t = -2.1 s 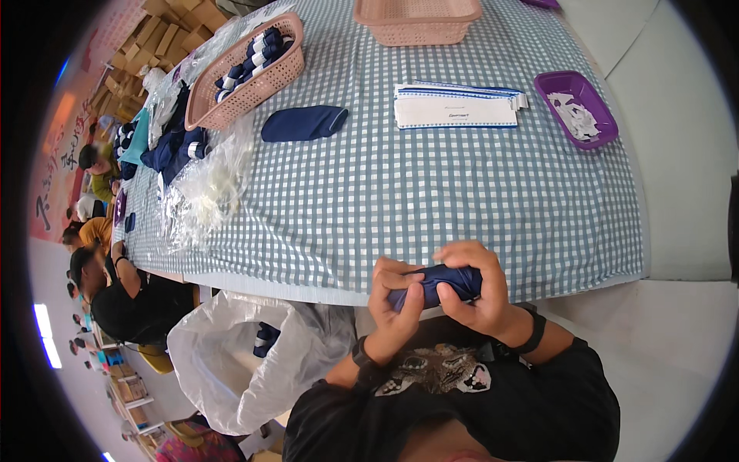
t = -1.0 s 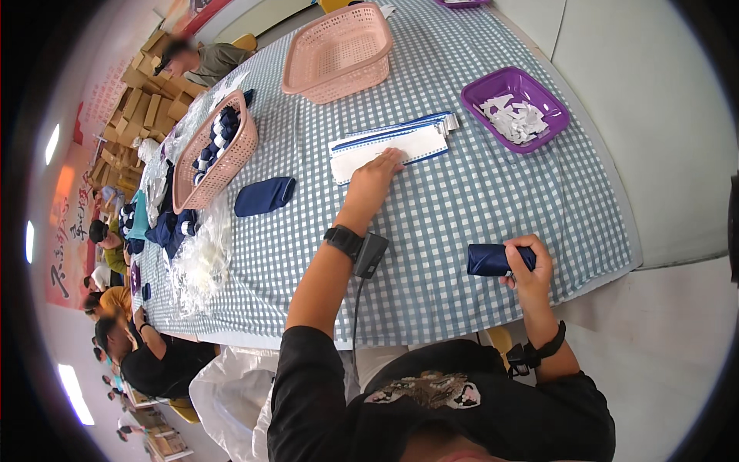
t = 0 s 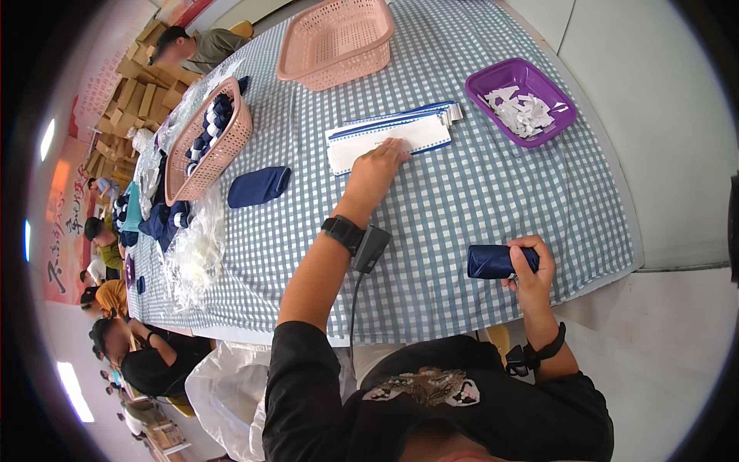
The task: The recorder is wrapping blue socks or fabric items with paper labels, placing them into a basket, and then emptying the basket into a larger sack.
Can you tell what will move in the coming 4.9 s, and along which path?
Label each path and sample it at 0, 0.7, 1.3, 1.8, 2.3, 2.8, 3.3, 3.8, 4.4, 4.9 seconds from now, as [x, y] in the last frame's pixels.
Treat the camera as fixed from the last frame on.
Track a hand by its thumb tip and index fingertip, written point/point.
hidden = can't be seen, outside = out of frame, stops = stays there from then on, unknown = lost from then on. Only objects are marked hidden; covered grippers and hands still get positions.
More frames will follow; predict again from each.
rolled navy fabric item: [501, 261] [501, 261] [500, 260] [500, 260] [500, 261] [476, 134] [461, 135] [461, 130] [501, 165] [504, 173]
left hand: [406, 156]/[399, 143] [407, 156]/[403, 144] [408, 155]/[398, 143] [413, 158]/[411, 148] [418, 155]/[407, 151] [429, 155]/[412, 147] [429, 152]/[409, 155] [430, 151]/[410, 153] [429, 147]/[414, 138] [410, 139]/[405, 140]
right hand: [512, 247]/[512, 248] [513, 248]/[512, 247] [512, 246]/[512, 247] [510, 248]/[510, 246] [513, 246]/[511, 247] [485, 120]/[469, 135] [467, 115]/[456, 130] [467, 110]/[451, 130] [510, 141]/[504, 157] [516, 154]/[493, 172]

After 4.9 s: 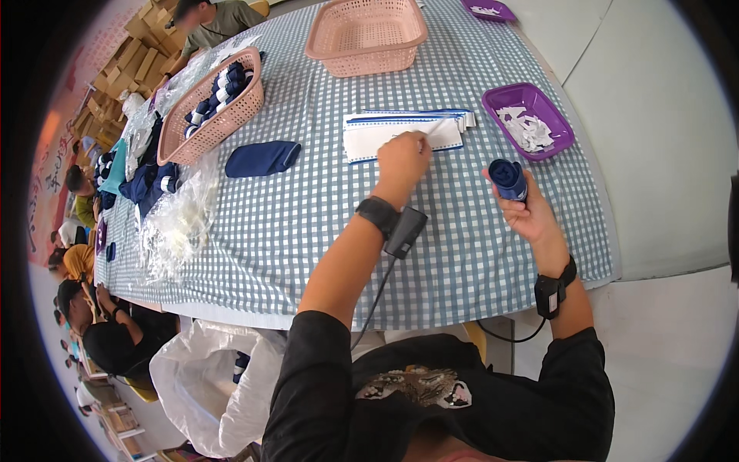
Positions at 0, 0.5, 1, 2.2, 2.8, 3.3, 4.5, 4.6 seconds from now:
rolled navy fabric item: [508, 180] [474, 245] [405, 290] [388, 302] [393, 292] [388, 278] [394, 288] [394, 289]
white paper label with blue trim: [404, 137] [377, 262] [381, 249] [379, 305] [393, 282] [386, 300] [379, 285] [380, 285]
left hand: [424, 137]/[417, 138] [365, 245]/[366, 249] [399, 321]/[374, 266] [391, 322]/[387, 305] [351, 325]/[356, 285] [390, 313]/[385, 318] [395, 314]/[379, 290] [399, 315]/[383, 289]
right hand: [521, 165]/[498, 177] [492, 210]/[474, 215] [412, 289]/[423, 260] [403, 274]/[389, 272] [399, 281]/[396, 269] [383, 284]/[393, 264] [394, 295]/[395, 272] [397, 295]/[397, 274]

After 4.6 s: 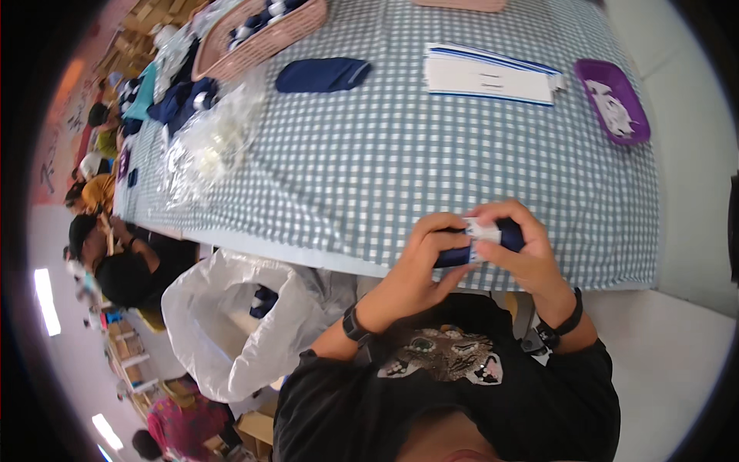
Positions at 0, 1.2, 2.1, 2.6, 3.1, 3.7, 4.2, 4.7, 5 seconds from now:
rolled navy fabric item: [476, 241] [457, 234] [451, 238] [458, 241] [455, 242] [483, 203] [469, 230] [210, 317] hidden
white paper label with blue trim: [482, 236] [461, 234] [451, 239] [456, 242] [453, 242] [487, 205] [480, 229] [214, 311] hidden
left hand: [471, 271]/[467, 240] [438, 259]/[444, 252] [436, 261]/[426, 256] [445, 259]/[441, 256] [443, 263]/[441, 263] [376, 176]/[382, 171] [458, 260]/[464, 235] [207, 306]/[196, 310] [187, 267]/[186, 262]
right hand: [479, 249]/[483, 225] [465, 252]/[457, 231] [461, 258]/[450, 235] [464, 261]/[457, 235] [462, 263]/[454, 241] [480, 226]/[486, 202] [480, 202]/[476, 190] [489, 191]/[465, 171] [433, 204]/[433, 192]

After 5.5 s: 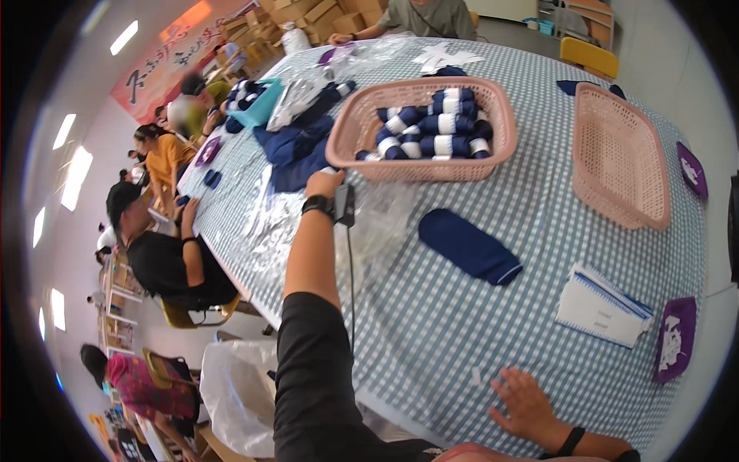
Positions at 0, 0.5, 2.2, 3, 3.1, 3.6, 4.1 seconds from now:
navy roll with white label: [329, 172] [373, 122] [437, 190] [437, 190] [437, 190] hidden hidden
navy roll with white label: hidden hidden [421, 92] [433, 112] [434, 120] [443, 171] [462, 177]
left hand: [343, 175]/[328, 182] [372, 146]/[348, 114] [316, 279]/[296, 262] [319, 283]/[293, 265] [319, 283]/[293, 265] [314, 292]/[292, 264] [317, 279]/[297, 259]
right hand: [492, 410]/[498, 382] [489, 412]/[492, 388] [438, 117]/[442, 104] [441, 123]/[448, 107] [444, 120]/[441, 106] [462, 163]/[443, 128] [528, 159]/[554, 129]

